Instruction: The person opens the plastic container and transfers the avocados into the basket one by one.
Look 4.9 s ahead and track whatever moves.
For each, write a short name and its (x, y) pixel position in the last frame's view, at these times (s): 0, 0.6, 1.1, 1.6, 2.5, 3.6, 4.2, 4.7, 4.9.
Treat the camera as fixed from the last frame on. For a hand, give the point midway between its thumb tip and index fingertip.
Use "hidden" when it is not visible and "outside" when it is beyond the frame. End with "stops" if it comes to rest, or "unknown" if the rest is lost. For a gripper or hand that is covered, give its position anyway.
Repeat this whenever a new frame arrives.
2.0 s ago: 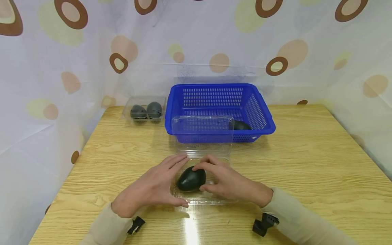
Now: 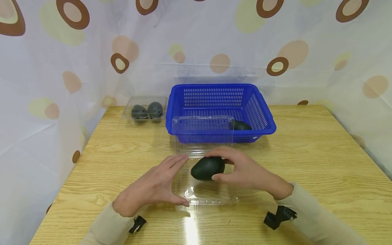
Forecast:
dark green avocado: (208, 168) (222, 156) (232, 145) (243, 131) (251, 114) (244, 111) (239, 111) (237, 111) (236, 111)
right hand: (212, 165) (227, 153) (237, 143) (248, 130) (255, 113) (246, 109) (243, 109) (240, 109) (239, 110)

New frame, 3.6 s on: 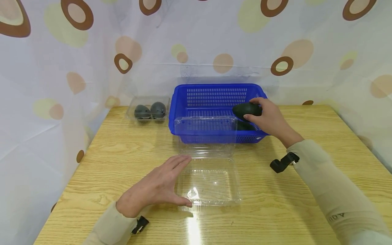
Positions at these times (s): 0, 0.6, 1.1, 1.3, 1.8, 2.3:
dark green avocado: (247, 111) (243, 111) (240, 111) (239, 111) (240, 115) (242, 113)

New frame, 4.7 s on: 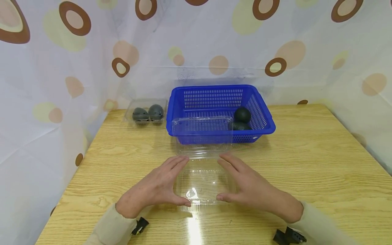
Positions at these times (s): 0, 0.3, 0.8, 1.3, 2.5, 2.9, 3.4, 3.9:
clear plastic clamshell container: (204, 171) (204, 171) (208, 170) (218, 170) (245, 168) (256, 168) (270, 167) (284, 166)
right hand: (221, 175) (218, 179) (222, 179) (229, 179) (249, 174) (259, 172) (272, 168) (283, 166)

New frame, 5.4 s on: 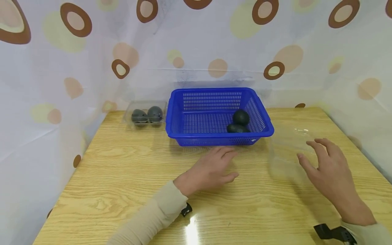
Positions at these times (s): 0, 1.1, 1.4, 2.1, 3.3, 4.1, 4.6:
clear plastic clamshell container: (146, 114) (146, 114) (146, 114) (146, 114) (143, 121) (140, 129) (140, 137)
left hand: (240, 161) (170, 133) (161, 127) (149, 120) (148, 126) (145, 136) (143, 142)
right hand: (303, 148) (204, 158) (186, 162) (159, 149) (158, 140) (157, 145) (158, 150)

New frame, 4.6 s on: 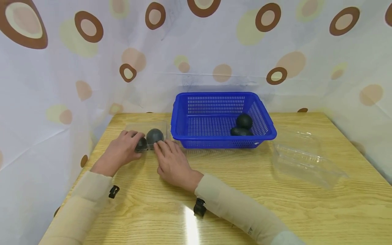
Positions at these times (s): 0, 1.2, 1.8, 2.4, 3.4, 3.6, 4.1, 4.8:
clear plastic clamshell container: (147, 138) (152, 157) (161, 165) (174, 168) (197, 170) (201, 170) (205, 169) (204, 169)
left hand: (149, 144) (155, 164) (164, 170) (177, 171) (201, 170) (204, 172) (210, 176) (218, 174)
right hand: (164, 152) (169, 165) (179, 173) (193, 179) (217, 175) (221, 175) (224, 176) (228, 173)

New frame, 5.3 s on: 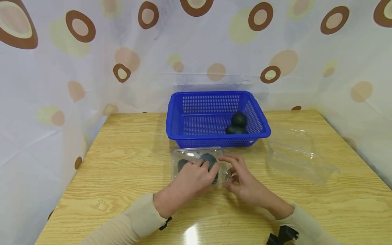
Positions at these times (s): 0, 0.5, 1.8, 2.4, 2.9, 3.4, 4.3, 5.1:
clear plastic clamshell container: (199, 167) (199, 167) (208, 168) stops
left hand: (216, 167) (216, 166) (208, 164) (198, 147) (195, 130) (195, 134) (198, 157) (202, 172)
right hand: (225, 169) (229, 166) (234, 168) (239, 168) (236, 174) (235, 176) (231, 171) (218, 169)

